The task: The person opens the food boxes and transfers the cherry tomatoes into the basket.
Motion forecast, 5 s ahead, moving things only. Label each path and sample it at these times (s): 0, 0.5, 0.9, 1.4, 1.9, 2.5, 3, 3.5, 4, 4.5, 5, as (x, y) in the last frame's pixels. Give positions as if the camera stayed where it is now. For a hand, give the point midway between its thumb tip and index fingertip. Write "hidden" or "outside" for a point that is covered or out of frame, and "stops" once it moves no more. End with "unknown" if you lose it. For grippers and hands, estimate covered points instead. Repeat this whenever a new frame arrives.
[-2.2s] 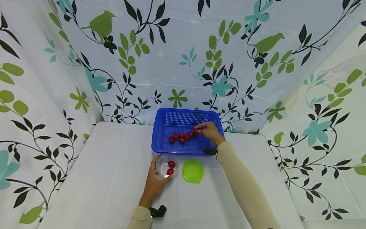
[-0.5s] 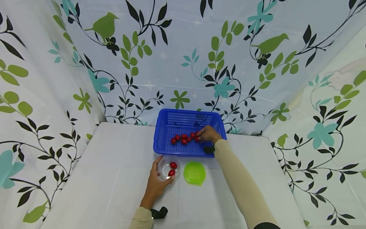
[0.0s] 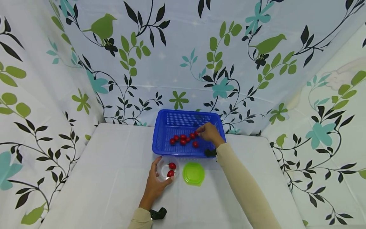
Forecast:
red cherry tomato: (172, 165) (172, 165) (172, 165) (172, 165) (171, 165) (170, 165) (168, 165) (164, 167) (162, 168) stops
right hand: (195, 133) (187, 132) (179, 141) (166, 158) (165, 162) (164, 163) (163, 163) (162, 166) stops

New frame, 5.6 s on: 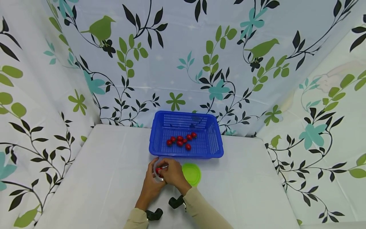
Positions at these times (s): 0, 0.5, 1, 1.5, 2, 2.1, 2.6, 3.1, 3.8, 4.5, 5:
red cherry tomato: (158, 170) (158, 170) (159, 168) (160, 168) (161, 167) (161, 166) (161, 165) (165, 157) (173, 142) (180, 134) (184, 133)
right hand: (156, 168) (156, 169) (157, 167) (158, 167) (159, 165) (159, 165) (159, 163) (163, 156) (172, 141) (179, 133) (182, 132)

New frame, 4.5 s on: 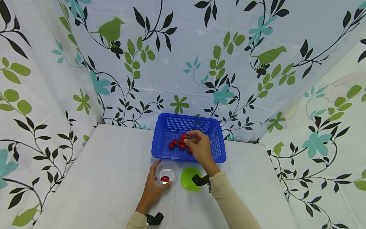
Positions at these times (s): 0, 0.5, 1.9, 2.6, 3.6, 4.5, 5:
red cherry tomato: (184, 137) (187, 136) (192, 138) (193, 140) (194, 143) (196, 148) (196, 148)
right hand: (183, 137) (185, 135) (190, 138) (192, 140) (192, 143) (193, 138) (186, 133)

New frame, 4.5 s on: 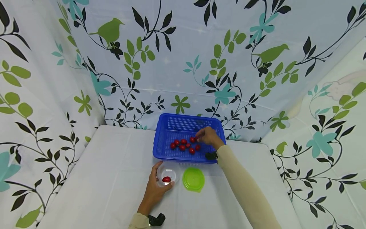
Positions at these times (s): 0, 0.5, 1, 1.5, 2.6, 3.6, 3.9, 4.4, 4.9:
right hand: (194, 138) (187, 133) (180, 138) (176, 151) (167, 166) (160, 177) stops

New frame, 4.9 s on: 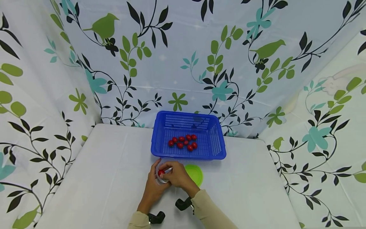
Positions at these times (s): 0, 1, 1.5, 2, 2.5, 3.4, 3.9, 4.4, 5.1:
red cherry tomato: (161, 172) (165, 171) (168, 166) (172, 158) (179, 149) (189, 138) (193, 136) stops
right hand: (157, 172) (161, 171) (164, 166) (168, 158) (175, 149) (185, 138) (189, 135) (190, 133) (191, 133)

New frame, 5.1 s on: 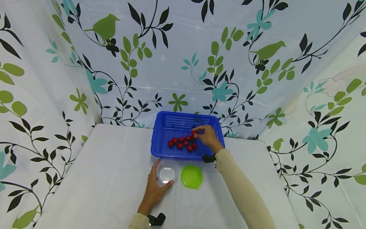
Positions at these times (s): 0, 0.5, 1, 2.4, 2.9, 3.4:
red cherry tomato: (194, 135) (195, 136) (195, 138) (194, 142) stops
left hand: (164, 169) (164, 169) (163, 169) (164, 169) (163, 169) (152, 166)
right hand: (191, 133) (191, 135) (192, 138) (191, 142) (191, 139) (190, 135)

